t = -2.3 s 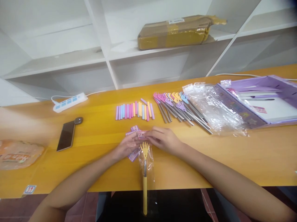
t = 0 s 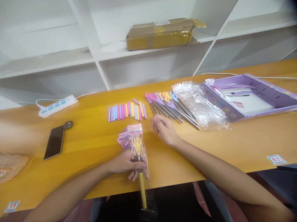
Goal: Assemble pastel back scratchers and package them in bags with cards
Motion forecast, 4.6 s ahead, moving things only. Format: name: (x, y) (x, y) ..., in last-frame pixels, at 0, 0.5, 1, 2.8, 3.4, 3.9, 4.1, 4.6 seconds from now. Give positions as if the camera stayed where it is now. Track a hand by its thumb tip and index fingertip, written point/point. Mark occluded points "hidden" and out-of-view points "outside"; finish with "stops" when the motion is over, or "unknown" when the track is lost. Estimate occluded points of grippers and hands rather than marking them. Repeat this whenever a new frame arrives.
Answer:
yellow back scratcher in clear bag: (141, 171) (140, 161) (135, 153) hidden (220, 95) stops
small pink printed card: (135, 129) (123, 126) (112, 122) hidden (210, 80) stops
telescopic rod with purple claw: (181, 113) (181, 113) (181, 113) (181, 113) (183, 116) (185, 118) (186, 118) (183, 114)
left hand: (146, 166)/(145, 171) (142, 151)/(141, 158) (134, 140)/(135, 148) (142, 153)/(147, 156) (118, 132)/(121, 138) (107, 117)/(111, 118) (105, 116)/(108, 118) (105, 119)/(104, 115)
right hand: (153, 117)/(155, 128) (158, 139)/(161, 146) (153, 164)/(154, 178) (235, 87)/(236, 89) (177, 109)/(177, 109) (180, 110)/(181, 111) (179, 110)/(180, 110) (178, 111)/(178, 109)

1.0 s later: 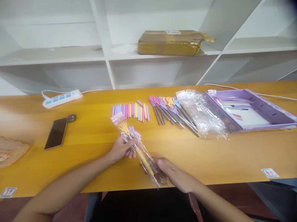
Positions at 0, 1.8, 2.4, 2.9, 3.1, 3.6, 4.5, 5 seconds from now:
yellow back scratcher in clear bag: (138, 150) hidden (223, 104) stops
small pink printed card: (118, 118) hidden (215, 89) stops
purple handle sleeve: (113, 111) (113, 111) (113, 111) (113, 112) (112, 110) (110, 111) (133, 128) (133, 126)
telescopic rod with purple claw: (183, 118) (183, 118) (185, 121) (187, 123) (188, 123) (186, 118) (169, 122) (165, 120)
left hand: (137, 138)/(136, 147) (144, 151)/(147, 156) (122, 129)/(124, 136) (110, 114)/(114, 115) (109, 113)/(112, 115) (108, 115)/(108, 112) (127, 130)/(131, 128) (126, 129)/(130, 127)
right hand: (155, 163)/(153, 176) (238, 98)/(237, 100) (180, 113)/(180, 114) (183, 115)/(183, 116) (182, 115)/(183, 115) (180, 116)/(181, 114) (177, 111)/(174, 114) (178, 111)/(175, 114)

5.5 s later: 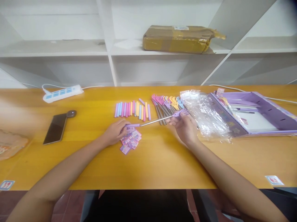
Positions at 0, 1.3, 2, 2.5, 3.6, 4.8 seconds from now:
purple handle sleeve: (133, 126) (128, 118) (130, 121) (130, 121) (132, 123) (132, 127)
telescopic rod with purple claw: (162, 119) (156, 117) (159, 118) (159, 118) (155, 122) (152, 127)
left hand: (126, 128)/(130, 126) (121, 119)/(126, 116) (122, 123)/(129, 120) (121, 123)/(128, 120) (126, 125)/(130, 123) (128, 128)/(132, 127)
right hand: (179, 112)/(175, 115) (173, 116)/(169, 119) (174, 115)/(172, 121) (175, 116)/(171, 121) (167, 123)/(164, 128) (160, 128)/(161, 135)

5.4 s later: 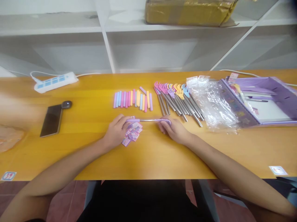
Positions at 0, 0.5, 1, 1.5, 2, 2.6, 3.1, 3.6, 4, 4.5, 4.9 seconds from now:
purple handle sleeve: (132, 120) (136, 125) (131, 118) (132, 116) (133, 120) (122, 108) (83, 50) (87, 72) (122, 82) (118, 87) (66, 66)
telescopic rod with purple claw: (153, 120) (152, 128) (151, 120) (153, 116) (152, 119) (142, 105) (149, 51) (151, 67) (147, 79) (142, 82) (149, 51)
left hand: (128, 121)/(133, 118) (132, 125)/(136, 123) (127, 118)/(129, 118) (128, 118)/(130, 118) (128, 121)/(131, 120) (122, 109)/(123, 110) (78, 50)/(92, 60) (76, 79)/(93, 66) (113, 87)/(118, 85) (108, 86)/(107, 95) (54, 64)/(60, 75)
right hand: (161, 121)/(162, 127) (156, 128)/(155, 130) (159, 122)/(155, 120) (161, 116)/(161, 119) (160, 121)/(160, 124) (204, 93)/(167, 99) unknown

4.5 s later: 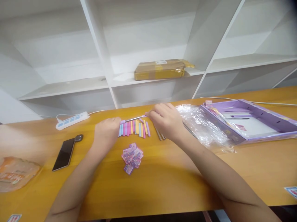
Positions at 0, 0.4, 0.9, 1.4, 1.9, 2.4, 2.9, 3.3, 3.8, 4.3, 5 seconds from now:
purple handle sleeve: (122, 121) (89, 111) (79, 112) (80, 113) (80, 113) (116, 120) (119, 123) (119, 123) (120, 125) (70, 112) (74, 112)
telescopic rod with purple claw: (138, 118) (140, 100) (143, 99) (146, 98) (144, 97) (140, 110) (132, 121) (132, 121) (134, 123) (140, 96) (151, 95)
left hand: (115, 122)/(114, 128) (82, 111)/(84, 117) (74, 113)/(75, 120) (75, 115)/(76, 121) (76, 113)/(76, 121) (111, 119)/(109, 124) (112, 124)/(113, 130) (114, 124)/(112, 131) (115, 126)/(113, 132) (67, 113)/(65, 119) (72, 114)/(67, 120)
right hand: (151, 112)/(150, 116) (189, 86)/(191, 95) (201, 87)/(205, 88) (211, 89)/(211, 84) (211, 86)/(207, 87) (172, 106)/(168, 107) (153, 121)/(152, 124) (146, 119)/(149, 118) (147, 119)/(147, 123) (200, 80)/(205, 85) (216, 84)/(221, 79)

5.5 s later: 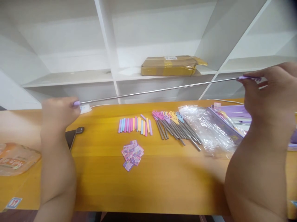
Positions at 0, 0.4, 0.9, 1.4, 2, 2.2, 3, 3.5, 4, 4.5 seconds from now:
purple handle sleeve: (76, 104) (98, 106) (128, 118) (128, 117) (127, 117) (127, 117) (88, 103) (87, 102) (89, 102) (86, 100)
telescopic rod with purple claw: (161, 90) (152, 96) (139, 116) (140, 116) (140, 115) (140, 116) (158, 93) (162, 90) (163, 95) (163, 88)
left hand: (76, 106)/(70, 111) (98, 111)/(98, 114) (120, 121)/(121, 124) (119, 120)/(120, 123) (119, 119)/(119, 122) (120, 119)/(120, 122) (87, 105)/(83, 108) (85, 105)/(80, 108) (87, 105)/(83, 108) (82, 102)/(80, 107)
right hand: (235, 83)/(244, 77) (199, 86)/(202, 89) (157, 112)/(155, 118) (149, 115)/(154, 118) (148, 115)/(153, 116) (149, 115)/(154, 116) (242, 82)/(238, 85) (245, 83)/(250, 79) (241, 90)/(244, 91) (245, 80)/(253, 77)

